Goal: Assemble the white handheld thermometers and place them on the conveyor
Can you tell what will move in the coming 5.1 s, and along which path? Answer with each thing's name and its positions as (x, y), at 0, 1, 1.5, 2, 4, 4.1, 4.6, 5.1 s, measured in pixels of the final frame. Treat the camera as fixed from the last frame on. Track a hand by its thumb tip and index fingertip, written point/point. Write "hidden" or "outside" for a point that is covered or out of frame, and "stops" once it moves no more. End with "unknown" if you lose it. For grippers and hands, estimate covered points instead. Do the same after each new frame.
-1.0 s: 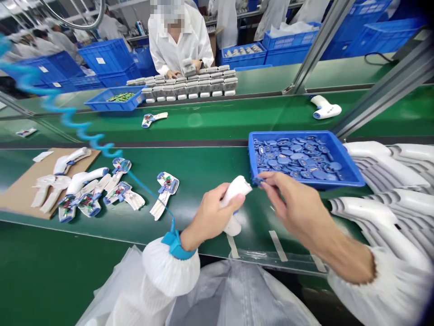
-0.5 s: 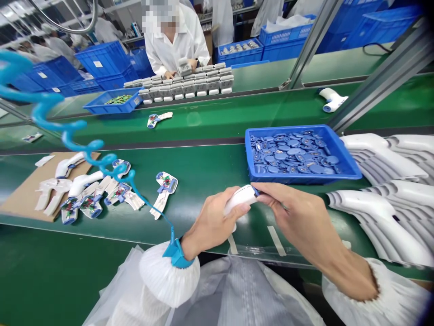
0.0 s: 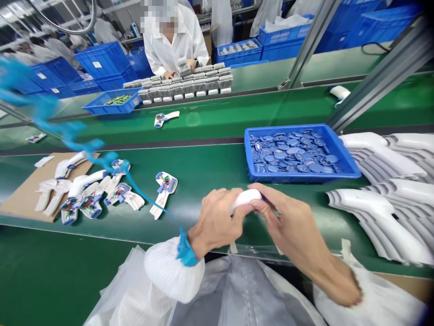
white handheld thermometer: (245, 200) (227, 205) (216, 163) (204, 120) stops
white thermometer body with circuit board: (165, 119) (165, 119) (165, 119) (198, 102) (242, 210) (251, 212) (246, 214) (245, 215)
white thermometer cover shell: (370, 205) (370, 205) (370, 205) (370, 205) (272, 223) (261, 220) (242, 217) hidden
left hand: (249, 200)/(247, 197) (222, 172)/(218, 192) unknown
right hand: (257, 196)/(247, 187) (228, 209)/(228, 216) unknown

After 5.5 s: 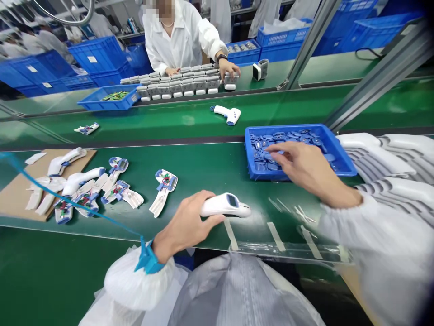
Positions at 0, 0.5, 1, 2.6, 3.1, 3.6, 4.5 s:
white thermometer body with circuit board: (225, 206) (210, 188) (239, 195) (233, 205) (177, 120) stops
white thermometer body with circuit board: (87, 129) (87, 129) (87, 129) (87, 129) (127, 108) (139, 102) (265, 224)
left hand: (223, 215)/(218, 201) (219, 186)/(212, 182) (254, 200)/(245, 198) (224, 165)/(217, 186) unknown
right hand: (266, 156)/(261, 156) (271, 151)/(267, 150) (255, 186)/(247, 182) (232, 207)/(230, 209) unknown

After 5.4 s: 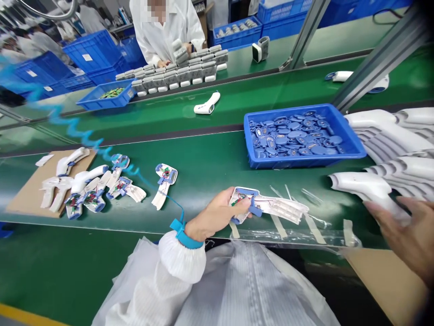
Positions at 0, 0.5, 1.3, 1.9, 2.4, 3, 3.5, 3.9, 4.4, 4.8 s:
white thermometer body with circuit board: (261, 205) (237, 199) (254, 202) (245, 215) (248, 229) (230, 207) (231, 201) (237, 197) (220, 193) (226, 183)
white thermometer cover shell: hidden hidden (254, 207) (247, 219) (248, 233) (229, 212) hidden hidden hidden hidden
left hand: (256, 201)/(253, 201) (250, 193)/(249, 196) (246, 210)/(240, 186) (247, 223)/(234, 197) (237, 227)/(236, 200) (243, 219)/(227, 209) (242, 211)/(238, 204) (244, 206)/(235, 194) (213, 202)/(211, 190) (222, 188)/(225, 186)

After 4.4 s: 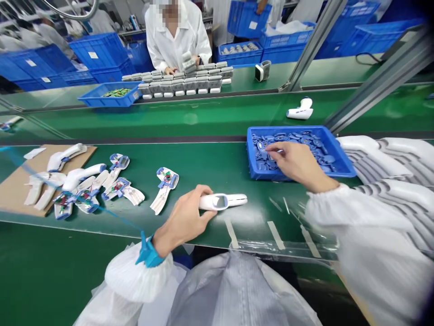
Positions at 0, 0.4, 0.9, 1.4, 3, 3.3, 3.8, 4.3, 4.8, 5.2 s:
white thermometer body with circuit board: (221, 201) (227, 192) (232, 206) (241, 194) (164, 121) stops
white thermometer body with circuit board: (165, 187) (165, 187) (165, 187) (165, 187) (163, 186) (179, 189) (262, 227) (253, 203) (252, 204) (263, 207)
white thermometer cover shell: (356, 210) (356, 210) (356, 210) (356, 210) (356, 210) (356, 210) (356, 210) (351, 207) (348, 204) (356, 205)
left hand: (215, 210)/(214, 198) (225, 196)/(227, 195) (243, 181)/(242, 188) (246, 200)/(242, 199) (142, 108)/(140, 115) (177, 196)/(178, 181) (264, 228)/(259, 224) (255, 204)/(247, 201) (245, 193)/(247, 202) (257, 198)/(256, 201)
right hand: (267, 153)/(262, 154) (253, 139)/(259, 142) (246, 179)/(241, 177) (252, 193)/(244, 189) (158, 208)/(155, 205) (183, 216)/(178, 217) (284, 225)/(279, 235) unknown

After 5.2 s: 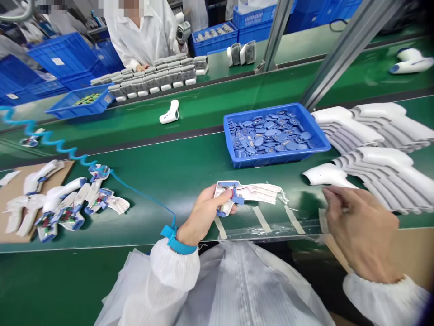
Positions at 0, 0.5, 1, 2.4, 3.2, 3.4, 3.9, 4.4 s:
white thermometer body with circuit board: (243, 195) (237, 199) (222, 197) (204, 193) (213, 180) (215, 183) (211, 183) (216, 180)
white thermometer cover shell: (330, 177) (293, 189) (251, 204) hidden hidden hidden hidden hidden
small blue oval cap: hidden hidden hidden hidden (234, 171) (232, 176) (226, 177) (231, 174)
left hand: (233, 187)/(235, 190) (235, 194)/(235, 195) (237, 200)/(237, 190) (200, 200)/(200, 183) (221, 184)/(221, 178) (225, 188)/(225, 180) (221, 186)/(223, 171) (224, 184)/(227, 171)

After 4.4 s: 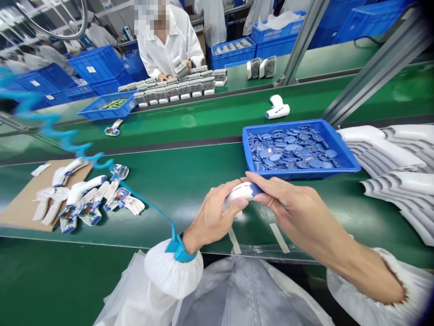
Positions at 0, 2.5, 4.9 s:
white thermometer body with circuit board: (240, 194) (181, 115) (181, 115)
white thermometer body with circuit board: (114, 128) (159, 112) (238, 212)
left hand: (247, 198)/(248, 184) (157, 120)/(156, 121) (249, 205)/(250, 201)

